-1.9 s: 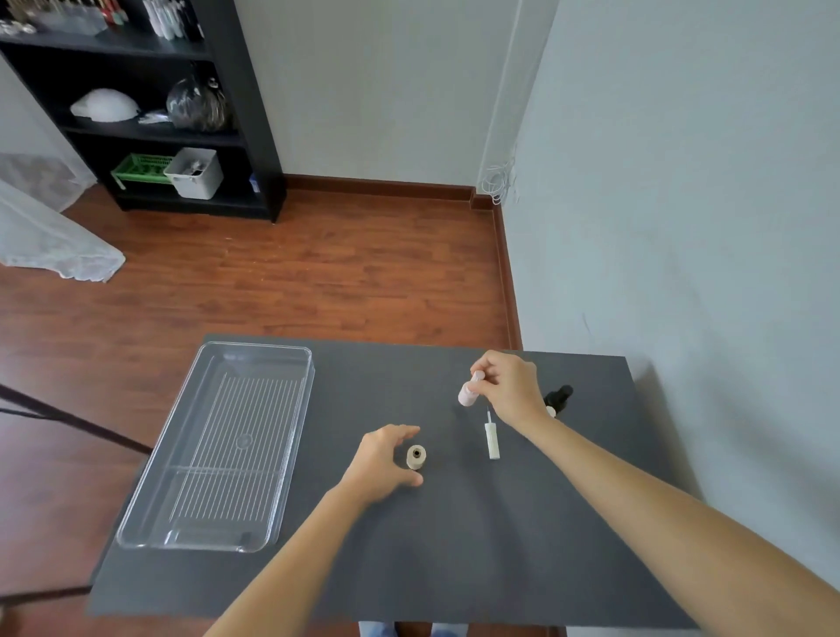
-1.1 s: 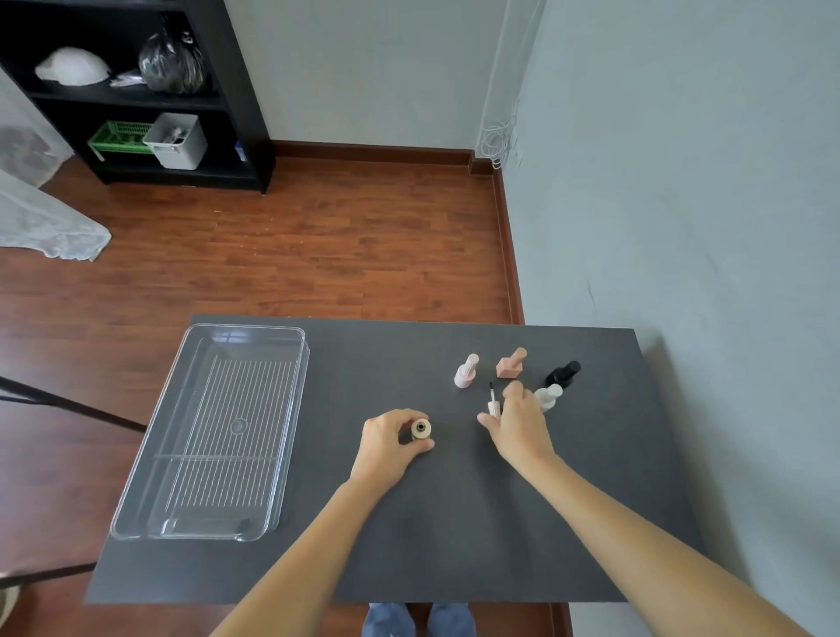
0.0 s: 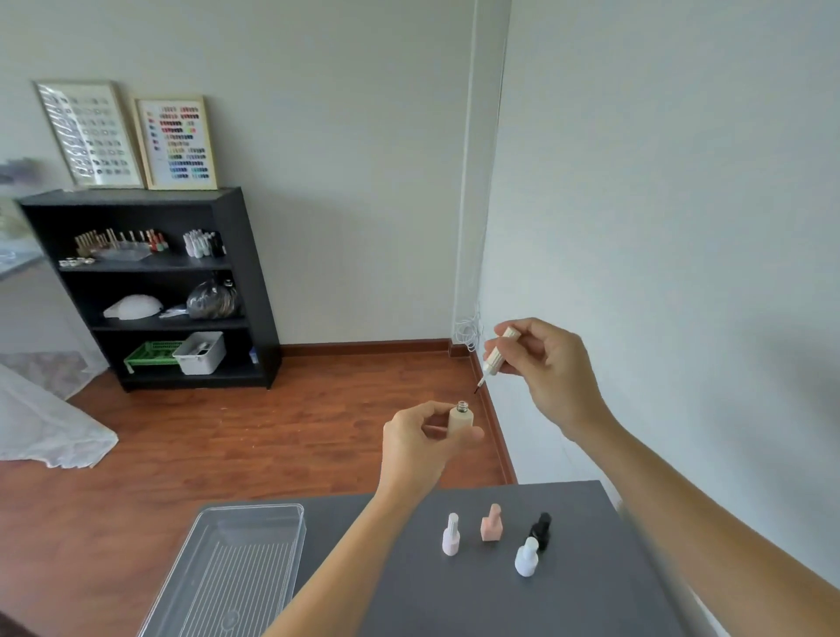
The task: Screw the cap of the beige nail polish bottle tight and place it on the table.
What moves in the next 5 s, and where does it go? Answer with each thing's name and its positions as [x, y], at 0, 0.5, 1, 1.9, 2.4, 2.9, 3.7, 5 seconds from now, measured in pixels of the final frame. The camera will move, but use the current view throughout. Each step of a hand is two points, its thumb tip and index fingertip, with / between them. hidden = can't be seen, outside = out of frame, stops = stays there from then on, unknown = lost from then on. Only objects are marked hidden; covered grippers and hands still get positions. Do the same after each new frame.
light pink nail polish bottle: [451, 537] [451, 537] [451, 537] [451, 537] [451, 537] [451, 537] [451, 537] [428, 514]
beige nail polish bottle: [461, 420] [471, 397] [480, 398] [490, 400] [491, 396] [492, 392] [488, 380] [469, 480]
beige brush cap: [500, 352] [487, 340] [489, 363] [502, 368] [502, 363] [501, 358] [496, 346] [477, 452]
left hand: [478, 424]/[468, 416] [496, 403]/[478, 390] [505, 407]/[488, 394] [514, 408]/[497, 395] [515, 404]/[499, 390] [514, 399]/[499, 385] [498, 374]/[503, 390] [419, 508]/[422, 508]
right hand: [499, 342]/[493, 338] [479, 328]/[477, 323] [468, 358]/[479, 335] [470, 365]/[504, 357] [478, 361]/[503, 352] [490, 359]/[488, 341] [486, 335]/[482, 329] [475, 458]/[471, 448]

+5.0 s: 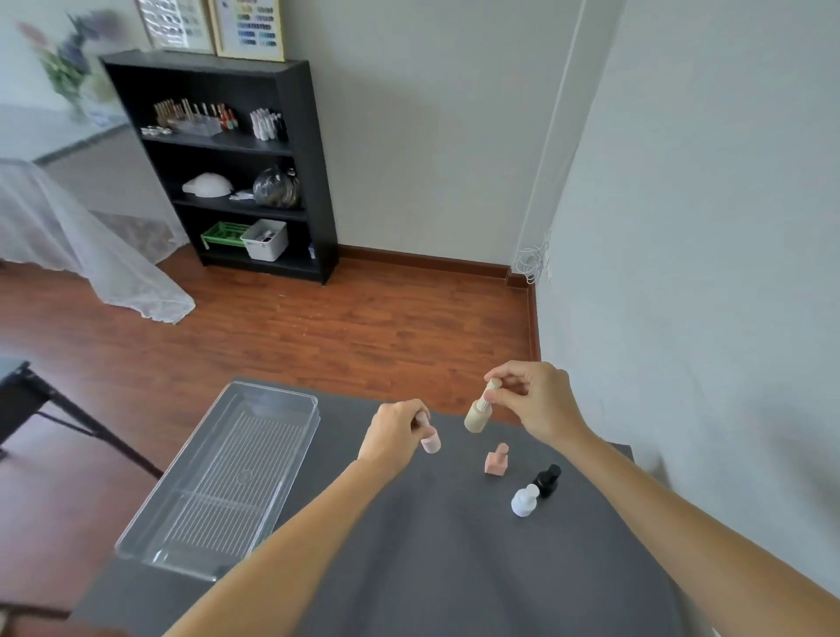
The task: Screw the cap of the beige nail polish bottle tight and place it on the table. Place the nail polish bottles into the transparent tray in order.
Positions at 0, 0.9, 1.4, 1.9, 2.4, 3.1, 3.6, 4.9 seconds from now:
light pink nail polish bottle: [429, 437] [271, 405] [284, 406] stops
beige nail polish bottle: [476, 416] [299, 411] [305, 415] stops
beige brush cap: [490, 391] [297, 391] [298, 395] stops
white nail polish bottle: [525, 500] [525, 500] [525, 500] [525, 500] [525, 500] [519, 500] [401, 423] [257, 401]
black nail polish bottle: [546, 482] [546, 482] [546, 482] [546, 482] [546, 482] [556, 485] [450, 369] [276, 408]
left hand: [421, 430]/[423, 431] [262, 395]/[270, 396] [272, 402]/[279, 404] [315, 375]/[333, 348] [502, 481]/[512, 459] [518, 490]/[514, 491] [397, 414]/[393, 416] [245, 399]/[252, 398]
right hand: [487, 396]/[484, 385] [295, 395]/[295, 390] [302, 401]/[295, 400] [386, 391]/[381, 381] [579, 457]/[563, 443] [575, 482]/[563, 473] [462, 363]/[456, 352] [272, 392]/[272, 392]

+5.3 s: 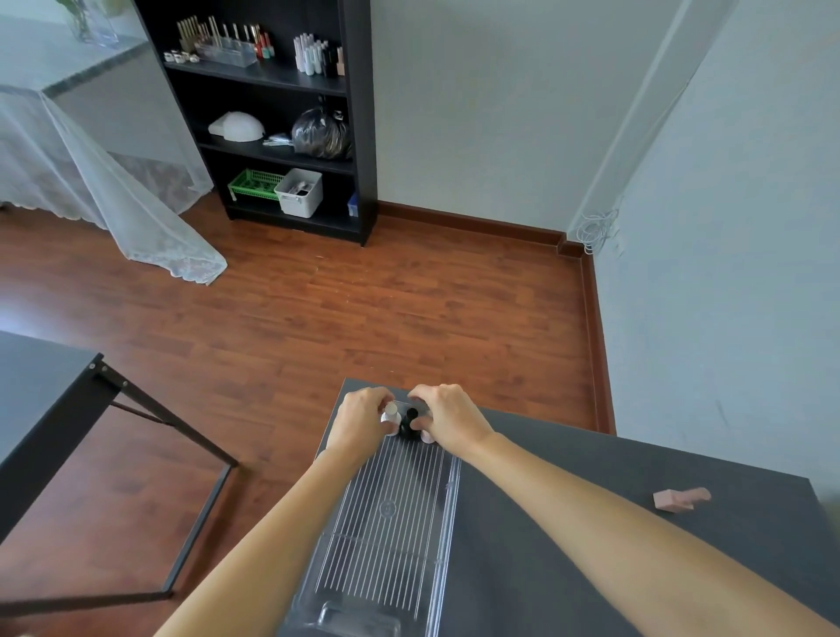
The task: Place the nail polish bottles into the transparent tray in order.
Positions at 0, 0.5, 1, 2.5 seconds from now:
square peach nail polish bottle: [679, 499] [679, 499] [667, 499] [369, 416]
left hand: [391, 425]/[389, 407] [425, 498]/[412, 479] [429, 551]/[395, 513] [433, 551]/[400, 513]
right hand: [416, 419]/[415, 394] [537, 439]/[532, 425] [690, 513]/[671, 492] [376, 410]/[368, 396]

